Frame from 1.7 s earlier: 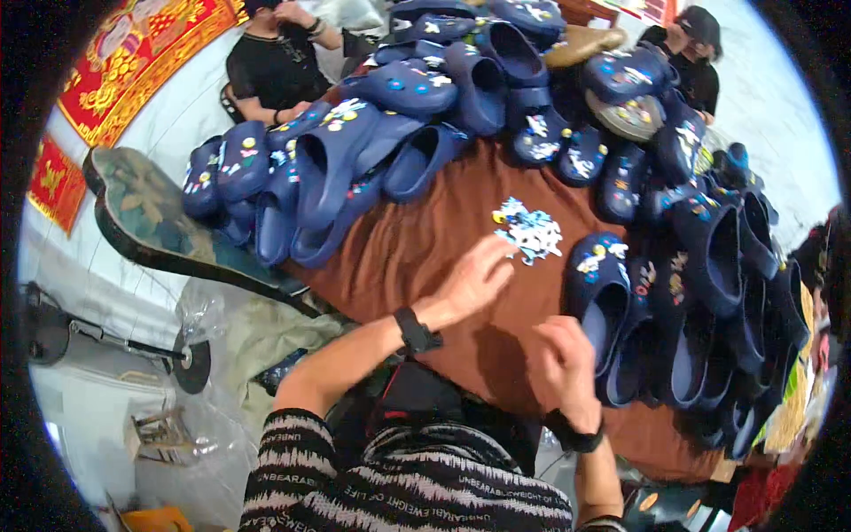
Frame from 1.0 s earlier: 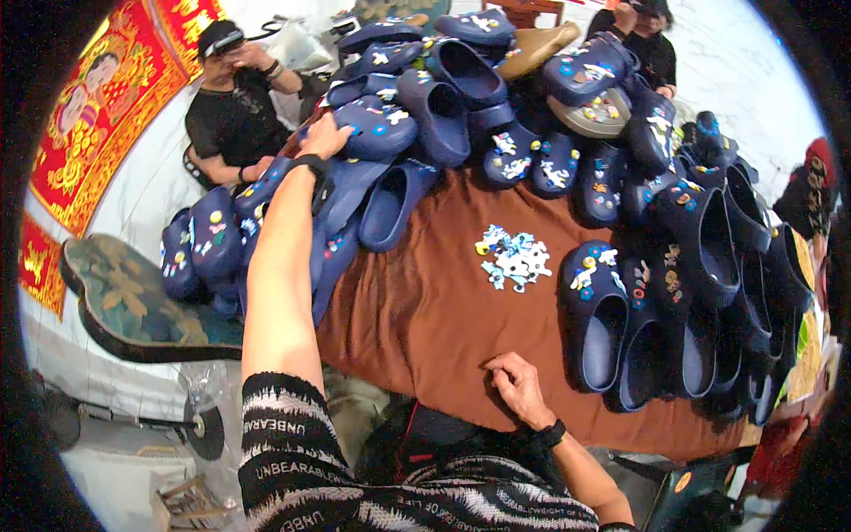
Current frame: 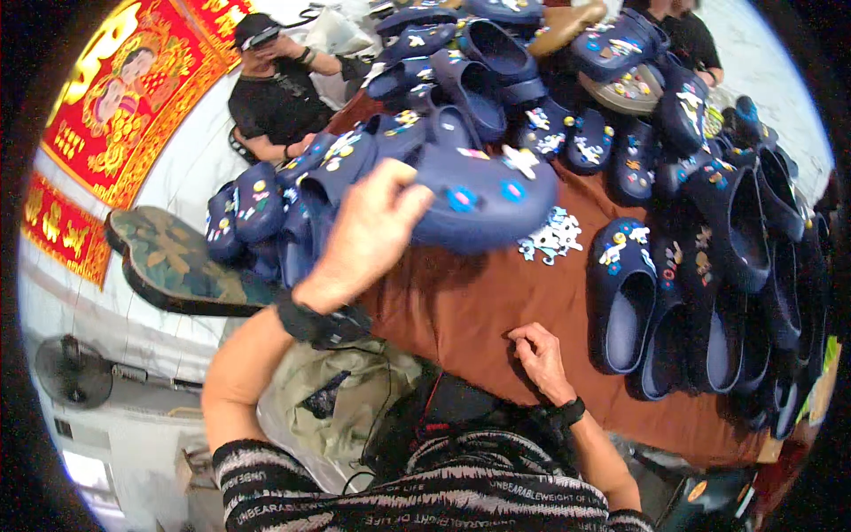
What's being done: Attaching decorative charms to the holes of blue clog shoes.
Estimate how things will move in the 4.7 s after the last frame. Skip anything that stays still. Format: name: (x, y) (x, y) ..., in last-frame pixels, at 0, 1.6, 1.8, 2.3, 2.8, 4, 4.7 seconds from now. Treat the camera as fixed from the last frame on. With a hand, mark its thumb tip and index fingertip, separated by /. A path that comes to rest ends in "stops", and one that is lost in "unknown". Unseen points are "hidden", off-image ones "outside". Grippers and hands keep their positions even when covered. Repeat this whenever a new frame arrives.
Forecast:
navy clog with flower charms: (459, 197) (510, 324) (526, 344) (512, 347) (496, 341) (507, 341) (508, 337)
navy clog with round toe sticker: hidden (473, 206) (468, 212) (455, 310) (449, 289) stops
white cartoon dog charm: (520, 161) (544, 267) (557, 281) (528, 281) (508, 279) (525, 283) hidden
multicolored flower charm: (472, 153) (523, 288) (543, 307) (510, 309) (496, 299) (496, 299) (525, 288)
blue flower charm: (513, 192) (560, 307) (575, 320) (551, 306) (534, 300) hidden hidden
blue flower charm: (461, 198) (541, 341) (560, 359) (542, 339) (539, 328) stops
blue and white lettering charm: hidden (490, 250) (516, 225) (480, 286) (476, 256) stops
white and blue cartoon charm: hidden (510, 206) (489, 175) (439, 285) (437, 264) stops
small round pink charm: hidden (526, 236) (544, 222) (490, 264) (479, 235) stops
small round blue charm: hidden hidden (524, 185) (460, 264) (450, 242) stops
left hand: (421, 191)/(411, 186) (457, 234)/(464, 214) (474, 237)/(467, 216) (468, 324)/(457, 316) (449, 311)/(443, 288) (490, 327)/(500, 285) (487, 326)/(489, 282)
right hand: (518, 341)/(511, 337) (546, 322)/(537, 308) (567, 336)/(554, 321) (554, 328)/(546, 330) (542, 309)/(554, 297) (518, 283)/(522, 275) (508, 288)/(520, 286)

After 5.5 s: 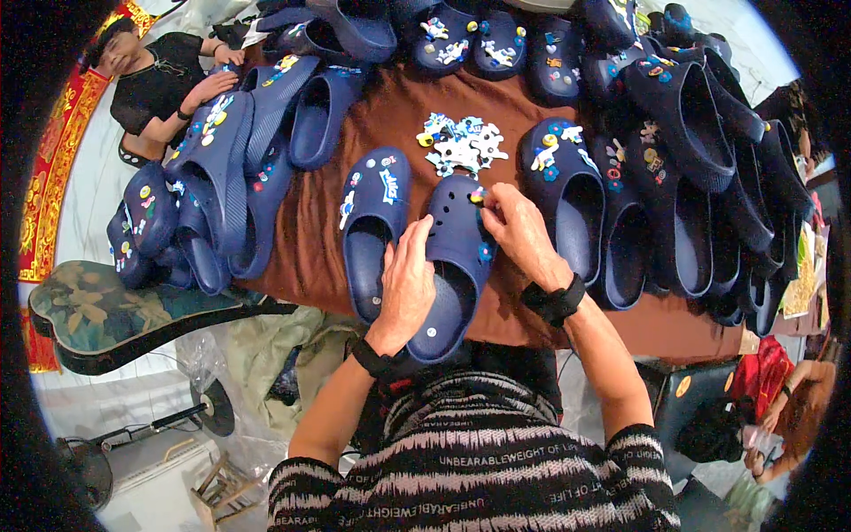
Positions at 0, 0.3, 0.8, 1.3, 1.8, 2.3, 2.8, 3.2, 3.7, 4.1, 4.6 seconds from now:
navy clog with flower charms: (452, 269) (451, 269) (451, 270) (451, 267) (447, 268) (455, 267) (456, 283) (448, 284) (455, 290) stops
navy clog with round toe sticker: (374, 231) (374, 231) (374, 231) (374, 231) (374, 231) (374, 231) (374, 231) (374, 231) (374, 231) (376, 228) (385, 217)
left hand: (424, 262)/(425, 218) (423, 264)/(425, 219) (425, 262)/(424, 216) (424, 263)/(423, 217) (426, 266)/(430, 219) (429, 267)/(435, 223) (424, 265)/(432, 225) (412, 264)/(418, 226) (387, 269)/(378, 238) (395, 240)/(387, 235) (396, 234)/(386, 234)
right hand: (487, 212)/(491, 205) (484, 230)/(482, 209) (490, 238)/(493, 226) (483, 269)/(492, 258) (475, 209)/(483, 197) (453, 151)/(442, 135) (405, 184)/(398, 180) (406, 185)/(407, 172) (390, 184)/(385, 175) (392, 174)/(392, 167) (398, 174)/(396, 167)

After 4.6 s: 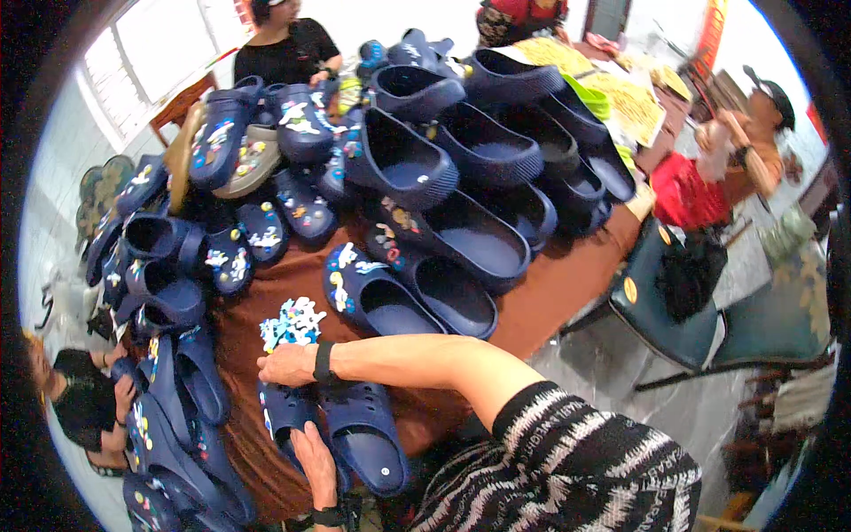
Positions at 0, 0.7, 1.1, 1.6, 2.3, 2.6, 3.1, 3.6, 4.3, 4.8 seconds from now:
navy clog with round toe sticker: (293, 416) (297, 426) (300, 434) (310, 436) (308, 423) (305, 418) (312, 422) (313, 426) (306, 421) (309, 420)
left hand: (307, 422)/(306, 425) (311, 421)/(305, 420) (320, 434)/(320, 433) (326, 418)/(323, 421) (331, 409)/(327, 414) (333, 411)/(323, 409) (337, 412)/(332, 406) (340, 417)/(327, 412) (330, 411)/(328, 416) (334, 409)/(331, 414)
right hand: (276, 381)/(272, 376) (261, 399)/(260, 391) (267, 414)/(270, 411) (279, 404)/(272, 405) (264, 368)/(262, 366) (268, 369)/(268, 357) (288, 429)/(286, 414) (286, 429)/(285, 416) (272, 366)/(267, 355) (280, 374)/(274, 362)

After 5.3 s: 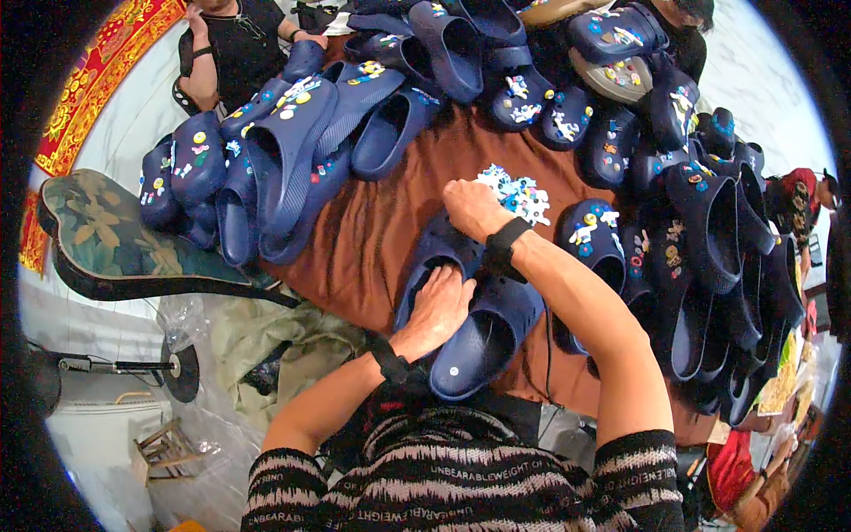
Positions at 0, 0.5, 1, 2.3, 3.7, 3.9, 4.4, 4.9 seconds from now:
navy clog with flower charms: (488, 330) (488, 330) (488, 330) (488, 330) (503, 333) stops
navy clog with round toe sticker: (437, 271) (437, 270) (440, 263) (450, 287) (441, 287) stops
left hand: (471, 284)/(456, 279) (468, 279)/(455, 278) (468, 280)/(455, 278) (468, 307)/(450, 295) (508, 333)/(519, 302) (505, 332)/(518, 302) (499, 333)/(516, 301) (498, 334)/(514, 301)
right hand: (452, 200)/(455, 203) (452, 200)/(453, 202) (479, 220)/(462, 212) (513, 222)/(524, 212) (539, 284)/(534, 279) (535, 285)/(534, 277) (538, 286)/(534, 264) (541, 260)/(535, 252)

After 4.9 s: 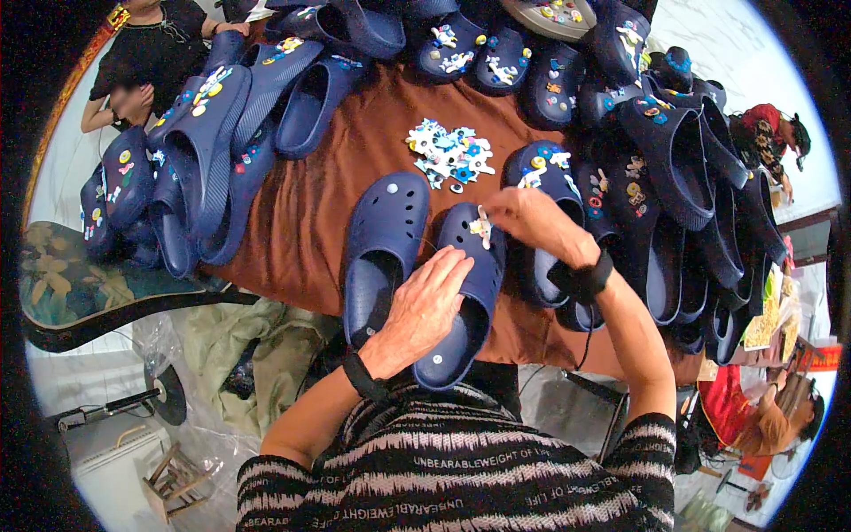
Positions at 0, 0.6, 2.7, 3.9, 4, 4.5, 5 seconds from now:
multicolored flower charm: hidden hidden hidden hidden hidden (473, 153) (460, 222)
left hand: (454, 298)/(465, 261) (457, 298)/(468, 261) (465, 302)/(467, 260) (477, 301)/(468, 260) (477, 302)/(469, 261) (476, 300)/(467, 260) (473, 294)/(466, 258)
right hand: (490, 214)/(483, 206) (463, 179)/(463, 165) (477, 161)/(478, 153) (470, 144)/(473, 136) (470, 143)/(473, 134) (478, 149)/(480, 156) (470, 218)/(473, 211)

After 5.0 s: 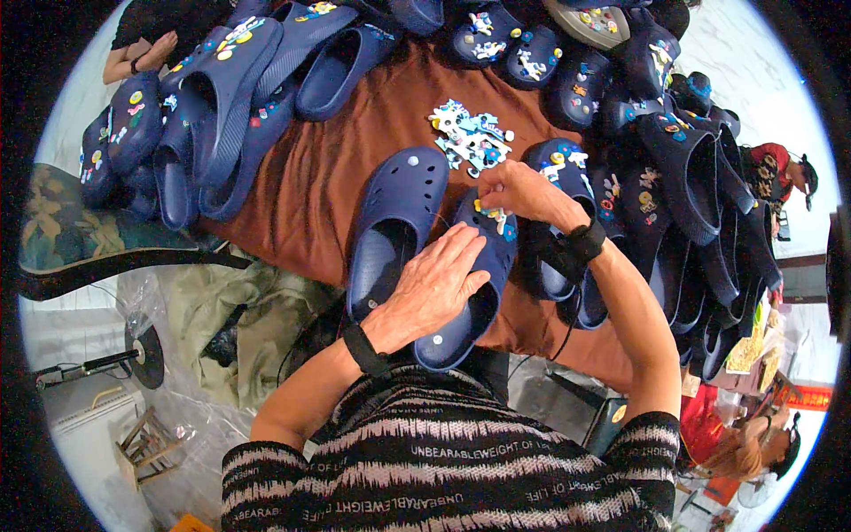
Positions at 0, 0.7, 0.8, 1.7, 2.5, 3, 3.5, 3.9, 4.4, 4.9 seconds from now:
right hand: (485, 203)/(488, 197) (483, 203)/(486, 194) (488, 197)/(494, 195) (485, 199)/(492, 197) (479, 206)/(486, 190) (487, 219)/(492, 199) (493, 159)/(493, 151) (494, 151)/(497, 140) (494, 147)/(497, 140) (488, 134)/(490, 129)

